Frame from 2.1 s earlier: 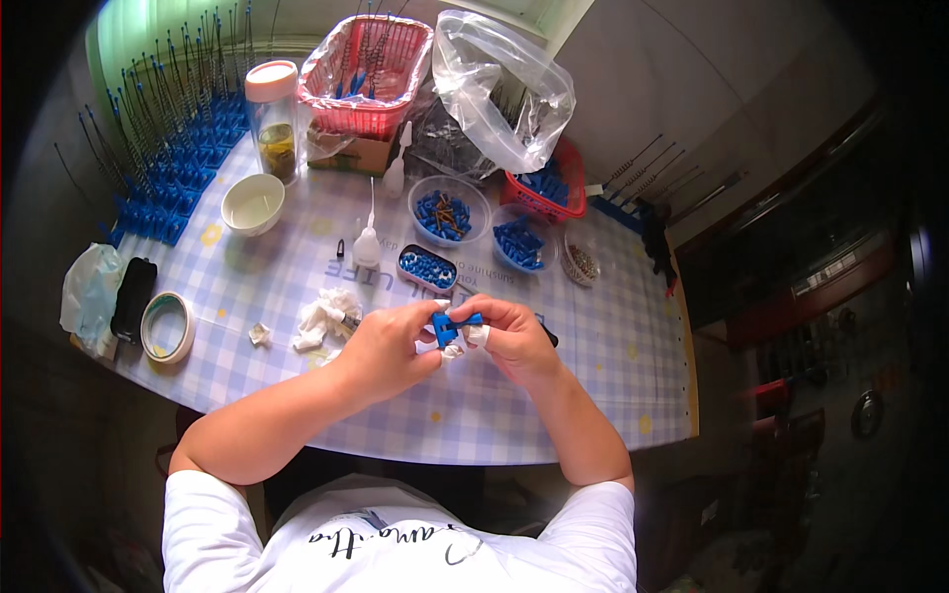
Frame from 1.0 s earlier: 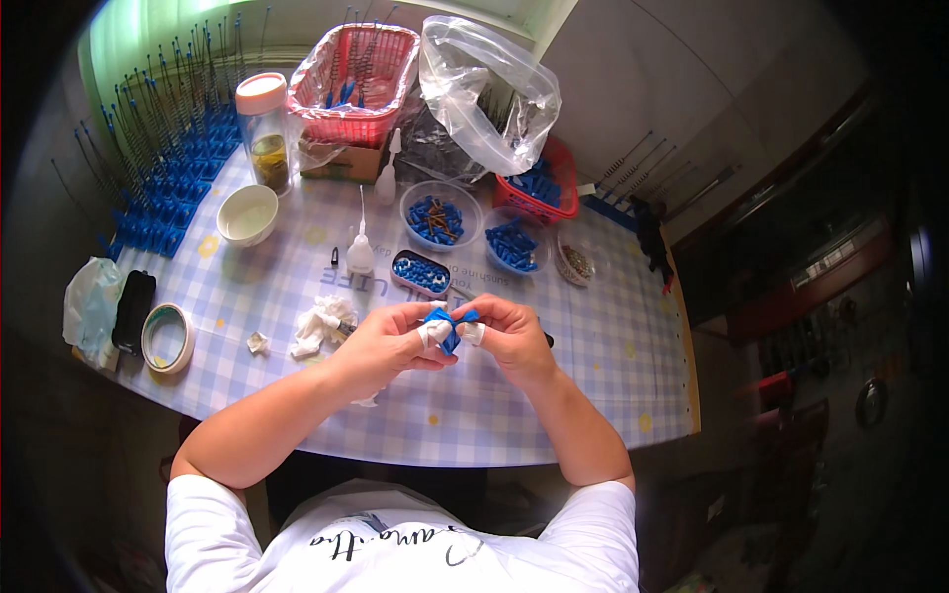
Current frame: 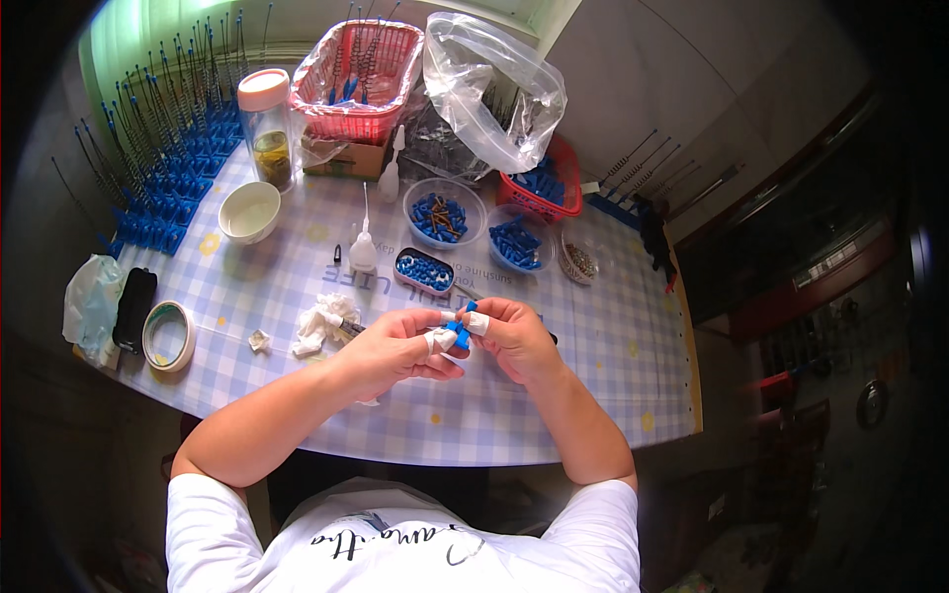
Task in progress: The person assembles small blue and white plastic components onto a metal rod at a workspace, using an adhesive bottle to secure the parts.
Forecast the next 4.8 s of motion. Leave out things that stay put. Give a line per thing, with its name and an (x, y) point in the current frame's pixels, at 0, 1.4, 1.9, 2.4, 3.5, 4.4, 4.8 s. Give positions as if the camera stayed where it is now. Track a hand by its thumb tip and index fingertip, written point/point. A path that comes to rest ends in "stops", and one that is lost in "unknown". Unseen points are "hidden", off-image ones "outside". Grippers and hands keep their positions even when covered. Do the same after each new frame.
blue plastic base with hinged stem: (460, 335) (458, 338) (460, 344) (453, 342) (429, 352) stops
left hand: (452, 335)/(464, 326) (448, 336)/(458, 333) (451, 343)/(458, 337) (448, 347)/(456, 327) (416, 357)/(419, 335) (415, 357)/(427, 334) (418, 358)/(431, 332)
right hand: (469, 318)/(463, 312) (480, 303)/(468, 315) (477, 307)/(469, 319) (472, 316)/(464, 316) (444, 357)/(437, 343) (475, 338)/(468, 328) (499, 305)/(495, 301)

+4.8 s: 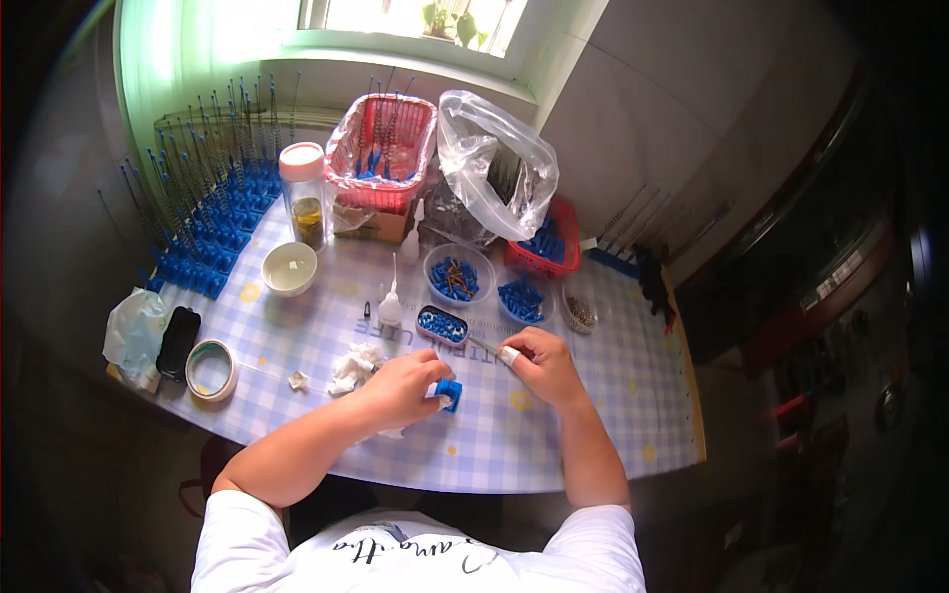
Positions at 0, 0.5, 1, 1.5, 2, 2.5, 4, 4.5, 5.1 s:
black coiled metal rod: hidden hidden hidden hidden hidden hidden (559, 307) (525, 387) (508, 419)
left hand: (437, 400)/(448, 377) (443, 397)/(455, 375) (431, 359)/(451, 340) (430, 357)/(439, 341) (428, 368)/(440, 352) (435, 371)/(446, 356) (429, 355)/(432, 341) (444, 382)/(446, 376) (449, 416)/(462, 407)
right hand: (507, 354)/(504, 350) (519, 377)/(515, 372) (516, 422)/(508, 403) (518, 415)/(510, 399) (506, 176)/(504, 174) (491, 216)/(498, 213) (584, 313)/(580, 314) (563, 390)/(561, 388) (499, 419)/(494, 413)

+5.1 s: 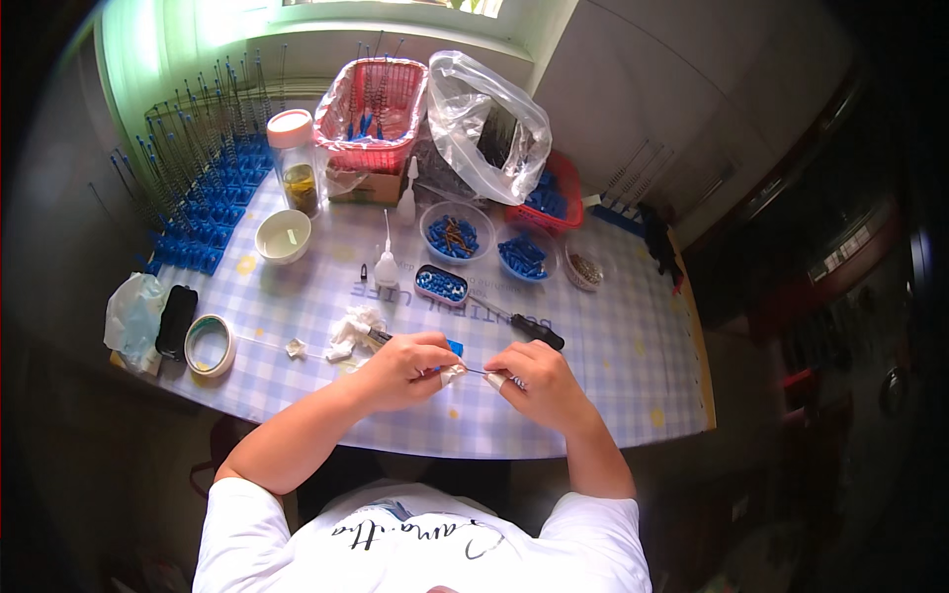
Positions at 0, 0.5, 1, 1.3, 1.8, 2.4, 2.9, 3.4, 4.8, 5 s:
black coiled metal rod: (507, 377) (516, 376) (521, 373) stops
left hand: (449, 377)/(462, 367) (435, 352)/(444, 337) (432, 344)/(443, 333) (432, 345)/(441, 333) (444, 341)/(453, 332) (449, 326)/(462, 313) (445, 323)/(461, 311) (444, 314)/(452, 305) (432, 303)/(432, 297) (433, 300)/(433, 294)
right hand: (500, 379)/(495, 372) (511, 375)/(511, 373) (510, 373)/(510, 371) (510, 378)/(509, 372) (526, 339)/(526, 335) (572, 304)/(570, 298) (595, 282)/(596, 277) (541, 276)/(542, 272) (457, 292)/(457, 288) (464, 294)/(459, 285)

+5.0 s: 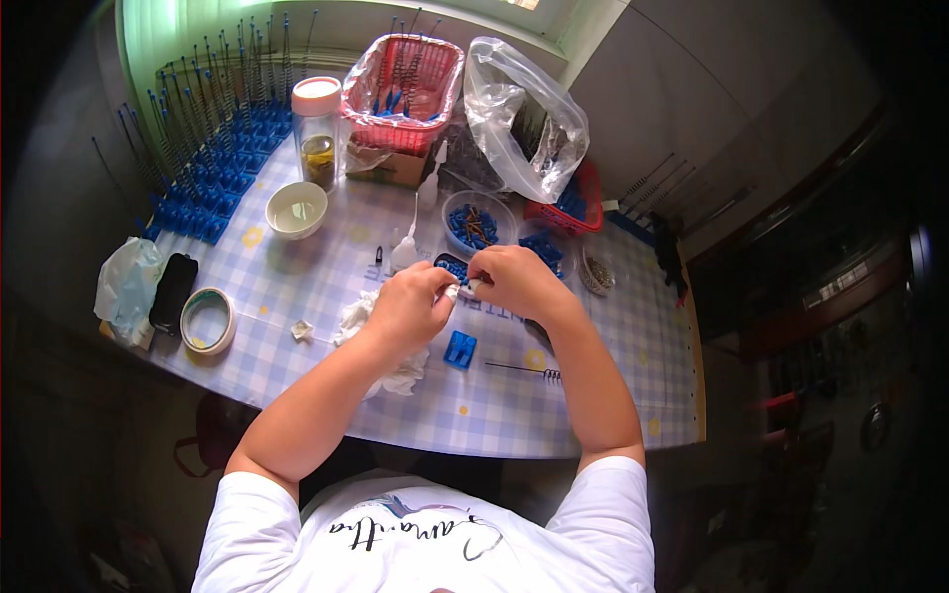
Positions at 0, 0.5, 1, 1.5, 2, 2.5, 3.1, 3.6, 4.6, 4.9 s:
tiny blue plastic end cap: (470, 289) (475, 302) (473, 320) (373, 291) (367, 292) (375, 301) stops
black and yellow glue tube: hidden hidden hidden (399, 328) (400, 316) (434, 301) (424, 300) (416, 294) stops
left hand: (452, 291)/(452, 285) (470, 299)/(470, 304) (466, 321)/(467, 323) (367, 298)/(378, 291) (358, 301)/(365, 293) (371, 310)/(380, 302) (372, 313)/(380, 307) (366, 311)/(378, 303) stops
right hand: (482, 288)/(478, 278) (495, 309)/(487, 298) (499, 322)/(482, 315) (431, 325)/(428, 314) (419, 325)/(420, 315) (457, 310)/(441, 293) (448, 306)/(440, 298) (448, 298)/(437, 286) unknown

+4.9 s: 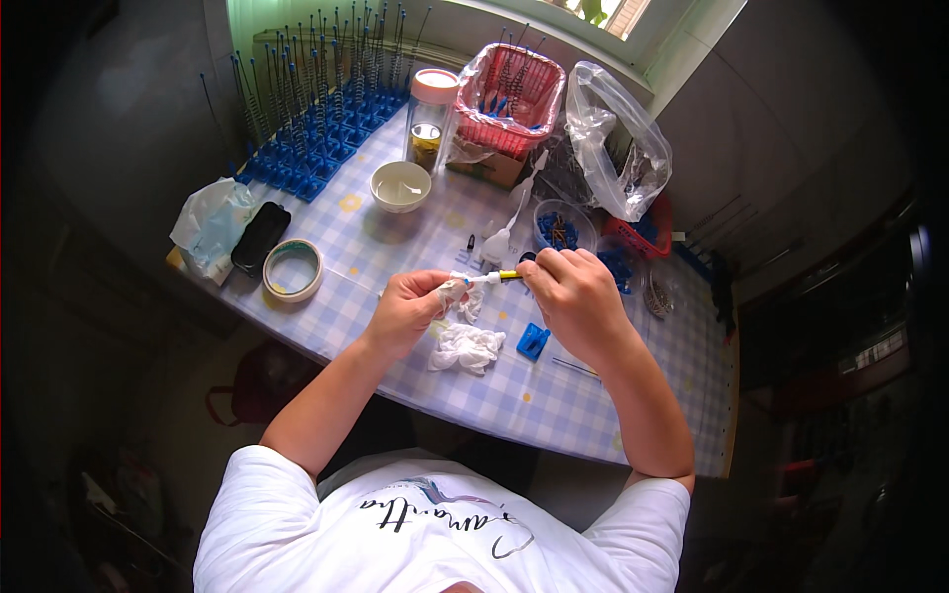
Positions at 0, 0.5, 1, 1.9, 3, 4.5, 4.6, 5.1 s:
black coiled metal rod: (584, 369) (584, 369) (584, 369) (584, 369) hidden (670, 344) (646, 315) (578, 249)
black and yellow glue tube: (510, 274) (508, 274) (506, 274) (504, 274) (483, 298) (490, 306) stops

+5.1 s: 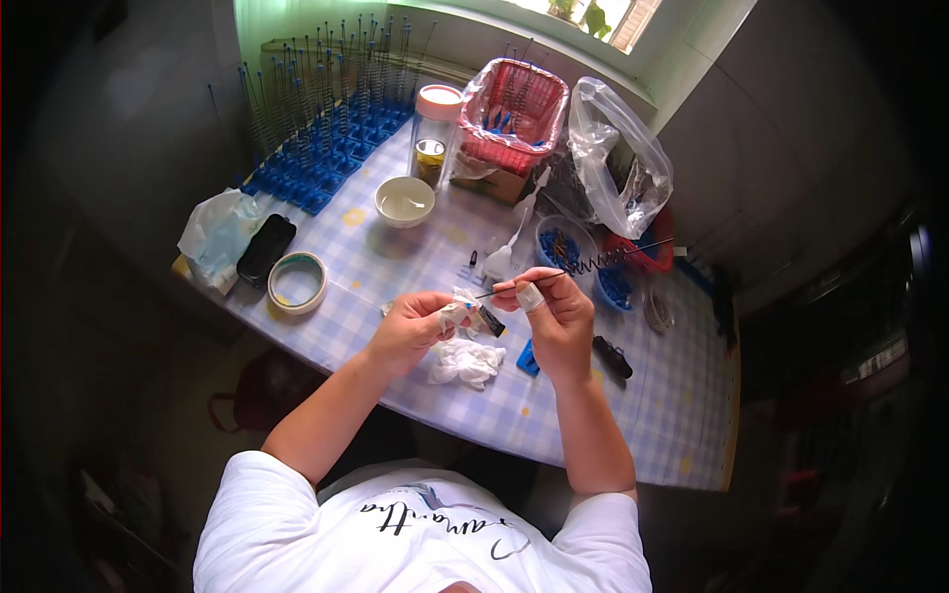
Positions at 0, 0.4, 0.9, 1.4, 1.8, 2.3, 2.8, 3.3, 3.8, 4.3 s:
black coiled metal rod: (575, 268) (563, 271) (561, 272) (548, 276) (554, 276) (553, 276) (550, 277) (557, 276) (552, 277) (546, 279)
right hand: (519, 287)/(516, 280) (512, 292)/(508, 284) (508, 292)/(505, 285) (500, 302)/(498, 292) (506, 300)/(504, 289) (503, 300)/(503, 290) (501, 302)/(502, 291) (506, 302)/(505, 288) (503, 303)/(501, 292) (499, 305)/(498, 293)

